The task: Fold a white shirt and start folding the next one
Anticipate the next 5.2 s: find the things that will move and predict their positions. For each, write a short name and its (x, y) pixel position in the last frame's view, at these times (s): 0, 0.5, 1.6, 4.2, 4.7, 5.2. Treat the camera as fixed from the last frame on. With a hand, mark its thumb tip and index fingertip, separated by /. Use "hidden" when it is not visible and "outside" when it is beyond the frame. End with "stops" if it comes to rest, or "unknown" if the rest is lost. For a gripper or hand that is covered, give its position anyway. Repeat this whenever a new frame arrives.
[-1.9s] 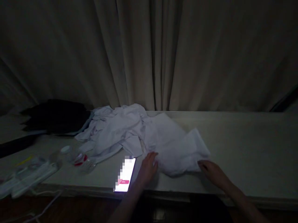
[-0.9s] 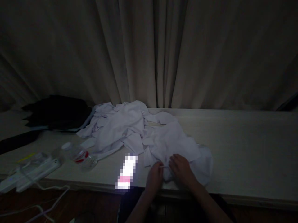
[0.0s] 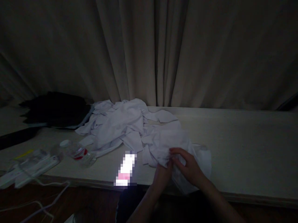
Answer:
white collared shirt: (176, 151) (178, 152) (178, 155) (193, 163) (192, 162) (193, 165)
right hand: (177, 157)/(173, 151) (205, 160)/(206, 154) (212, 190)/(205, 177) (153, 152)/(148, 146) (208, 127)/(207, 124) (175, 138)/(175, 131)

